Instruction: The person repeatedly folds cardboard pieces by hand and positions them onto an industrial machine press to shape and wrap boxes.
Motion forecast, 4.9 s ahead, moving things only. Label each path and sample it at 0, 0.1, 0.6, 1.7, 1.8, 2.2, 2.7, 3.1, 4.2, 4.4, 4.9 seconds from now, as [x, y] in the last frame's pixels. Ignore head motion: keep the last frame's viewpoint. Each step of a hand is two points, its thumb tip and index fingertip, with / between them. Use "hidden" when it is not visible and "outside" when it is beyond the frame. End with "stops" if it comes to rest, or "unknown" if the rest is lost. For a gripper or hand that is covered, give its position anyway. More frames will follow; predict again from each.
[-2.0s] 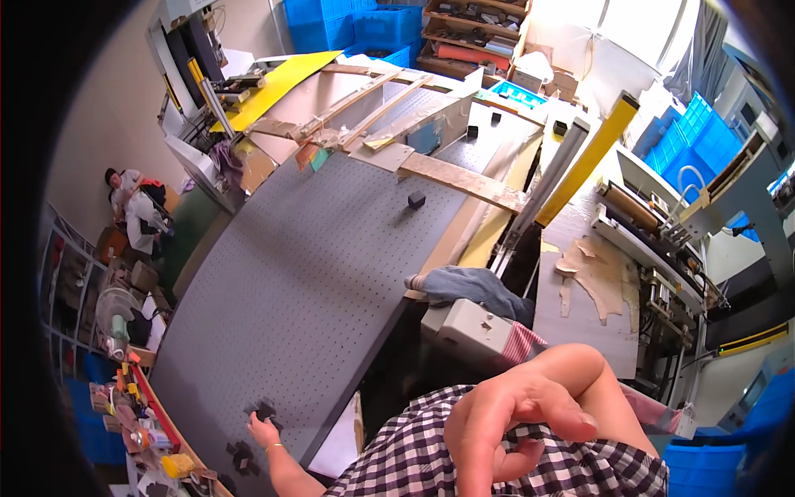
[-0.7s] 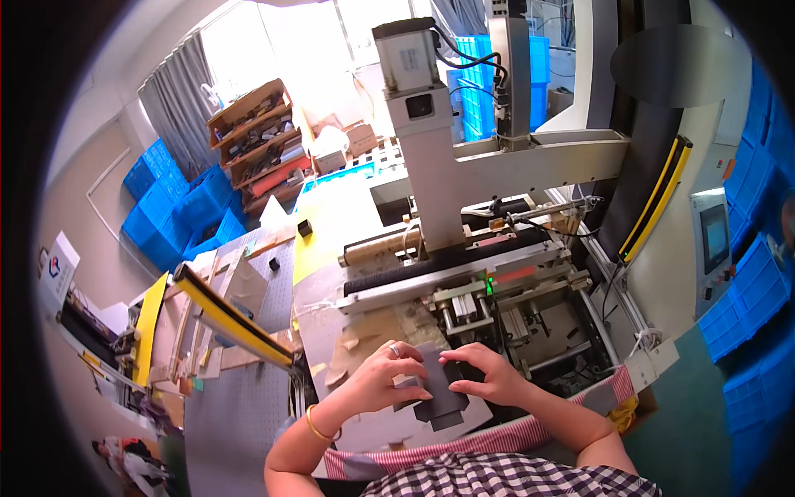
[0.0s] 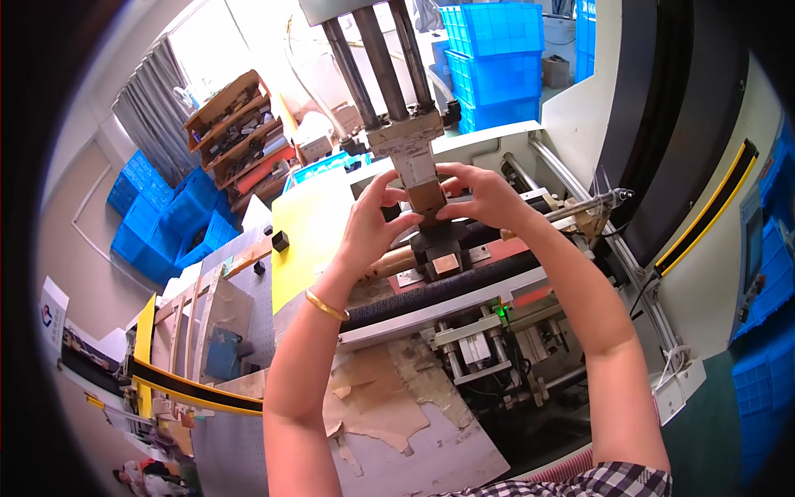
left hand: [417, 219]/[398, 172] [420, 217]/[397, 167] [289, 455]/[290, 451] outside outside outside [436, 411]/[431, 384] [416, 229]/[394, 179] outside outside outside
right hand: [443, 211]/[437, 165] [445, 195]/[443, 151] [424, 482]/[447, 491] [329, 487]/[323, 481] [335, 496]/[323, 484] [431, 493]/[411, 471] [466, 398]/[458, 362] [444, 213]/[440, 177] [299, 474]/[292, 467] [304, 460]/[304, 454] outside/[323, 488]

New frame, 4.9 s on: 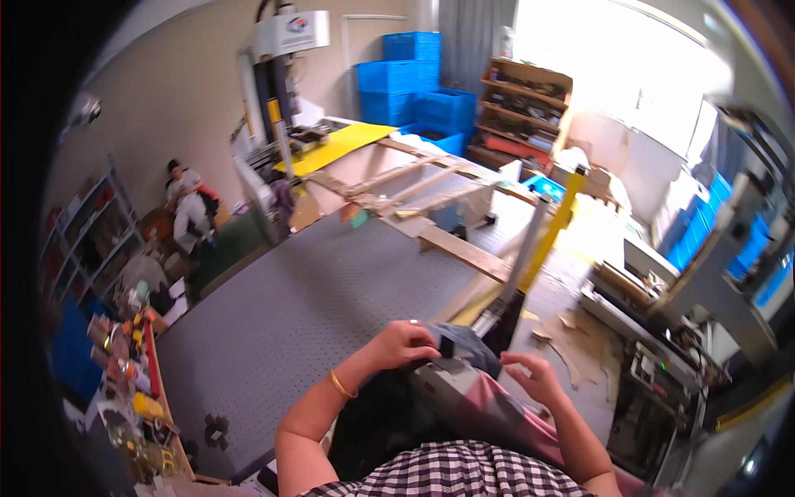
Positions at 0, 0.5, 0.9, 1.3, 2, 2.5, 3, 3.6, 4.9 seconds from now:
black cross-shaped cardboard box piece: [445, 353] [682, 404] [701, 344] [670, 302] hidden hidden hidden hidden hidden
black cross-shaped cardboard box piece: [216, 431] hidden hidden hidden hidden hidden [364, 338] [657, 417] hidden
left hand: [432, 352]/[429, 346] [610, 405]/[612, 399] [629, 370]/[644, 353] [668, 289]/[678, 264] [428, 323]/[415, 333] [250, 422]/[242, 415] [366, 342]/[368, 345] [604, 405]/[608, 399] [599, 323]/[589, 319]
right hand: [506, 372]/[503, 358] [609, 416]/[613, 393] [643, 377]/[661, 351] [682, 296]/[689, 281] [535, 411]/[532, 427] [390, 398]/[406, 403] [476, 365]/[473, 358] [603, 415]/[605, 392] [603, 390]/[596, 389]

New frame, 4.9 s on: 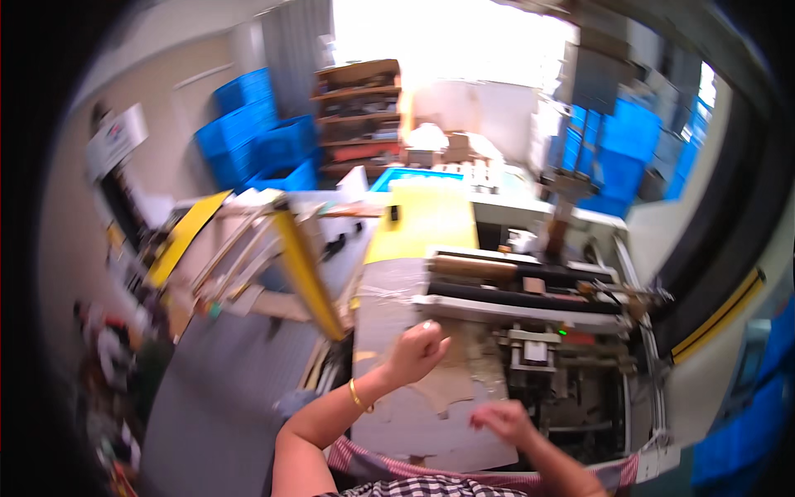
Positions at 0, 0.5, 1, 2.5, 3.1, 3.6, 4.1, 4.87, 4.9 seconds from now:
black cross-shaped cardboard box piece: hidden outside [184, 496] [562, 277] hidden hidden hidden hidden hidden
black cross-shaped cardboard box piece: hidden outside outside outside outside outside [219, 476] [501, 496] [512, 481]
left hand: [443, 340]/[425, 343] outside [229, 490]/[232, 491] [534, 280]/[537, 246] [473, 350]/[479, 323] outside [231, 477]/[235, 480] [467, 464]/[472, 453] [471, 457]/[477, 445]
right hand: [483, 413]/[476, 413] [308, 489]/[307, 485] [314, 396]/[319, 395] [559, 283]/[561, 257] [497, 394]/[493, 397] [311, 476]/[328, 480] [283, 492]/[284, 487] [495, 457]/[491, 430] [500, 451]/[499, 423]

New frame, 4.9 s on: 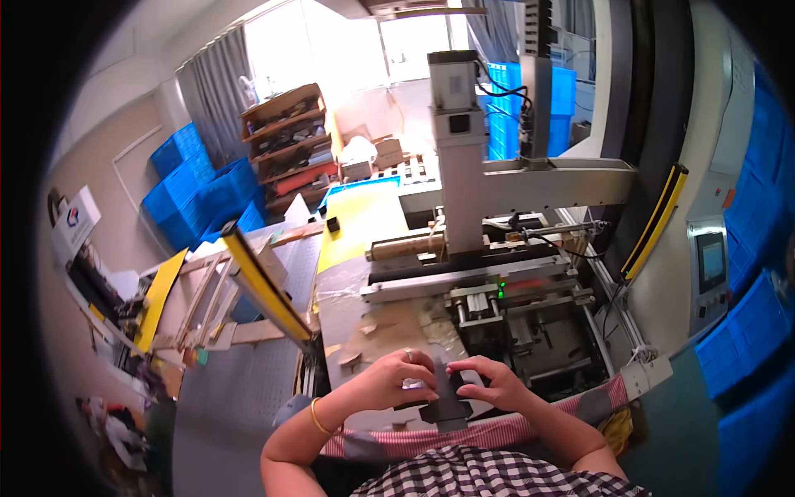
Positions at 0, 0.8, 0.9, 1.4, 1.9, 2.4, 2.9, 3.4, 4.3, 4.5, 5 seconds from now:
black cross-shaped cardboard box piece: [446, 396] [471, 202] [470, 200] hidden hidden hidden hidden hidden hidden hidden hidden
black cross-shaped cardboard box piece: outside outside outside outside outside [237, 486] [397, 434] [462, 340] [460, 219] hidden hidden
left hand: [432, 403]/[433, 391] [453, 219]/[446, 189] [454, 211]/[448, 178] [356, 348]/[354, 336] outside [253, 481]/[257, 482] [395, 425]/[390, 413] [446, 361]/[451, 339] [458, 231]/[448, 192] [393, 321]/[394, 308] outside
right hand: [459, 394]/[450, 368] [474, 211]/[475, 191] [473, 206]/[473, 181] [420, 417]/[412, 418] [298, 494]/[295, 491] [302, 489]/[295, 483] [424, 420]/[411, 401] [468, 350]/[467, 317] [494, 216]/[487, 208] [425, 401]/[418, 399] [317, 495]/[314, 491]

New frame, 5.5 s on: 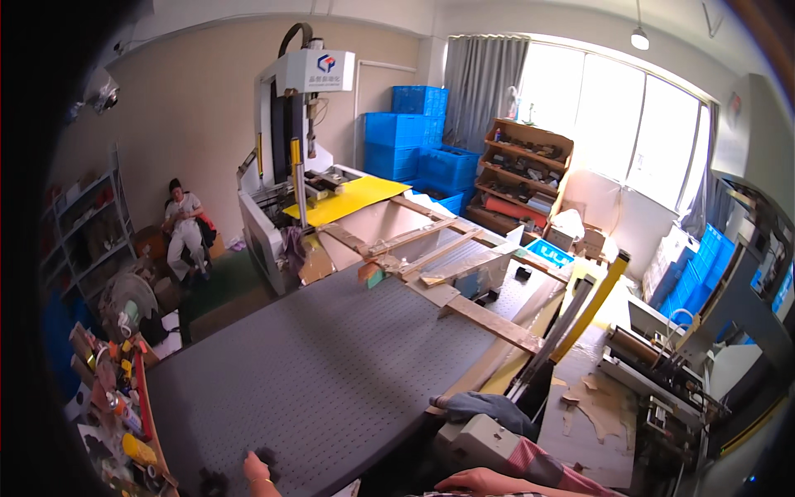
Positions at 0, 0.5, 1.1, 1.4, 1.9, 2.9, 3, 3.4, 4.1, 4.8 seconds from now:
black cross-shaped cardboard box piece: [263, 465] [584, 459] [657, 433] [674, 383] [688, 350] hidden hidden hidden hidden hidden
black cross-shaped cardboard box piece: [214, 483] hidden hidden hidden hidden [258, 464] [258, 469] [510, 428] [678, 439] [706, 350]
left hand: [262, 463]/[254, 459] [560, 456]/[562, 447] [641, 438]/[649, 425] [666, 380]/[676, 361] [679, 358]/[690, 328] [253, 481]/[246, 474] [262, 473]/[260, 471] [475, 431]/[475, 427] [635, 449]/[636, 442] [679, 346]/[688, 322]
right hand: [448, 494]/[438, 488] [585, 460]/[589, 440] [652, 441]/[662, 421] [676, 388]/[683, 371] [712, 354]/[710, 351] [441, 485]/[429, 480] [442, 487]/[431, 481] [541, 458]/[538, 443] [645, 454]/[649, 435] [689, 350]/[696, 333]

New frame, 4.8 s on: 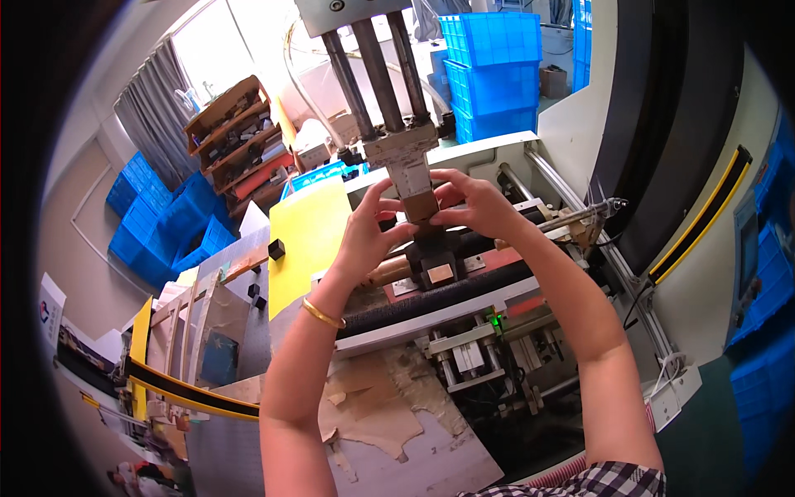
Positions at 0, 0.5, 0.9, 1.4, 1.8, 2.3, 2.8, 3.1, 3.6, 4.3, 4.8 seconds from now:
black cross-shaped cardboard box piece: outside outside outside outside outside outside [440, 363] [428, 244] hidden hidden hidden
left hand: [413, 231]/[395, 182] [342, 435]/[334, 417] outside outside outside outside/[422, 485] [421, 359]/[411, 317] [409, 230]/[391, 183] [355, 428]/[348, 407] outside outside
right hand: [439, 219]/[431, 178] outside/[414, 495] outside outside outside [456, 484]/[441, 456] [461, 350]/[454, 290] [438, 221]/[436, 175] [426, 476]/[419, 473] outside outside

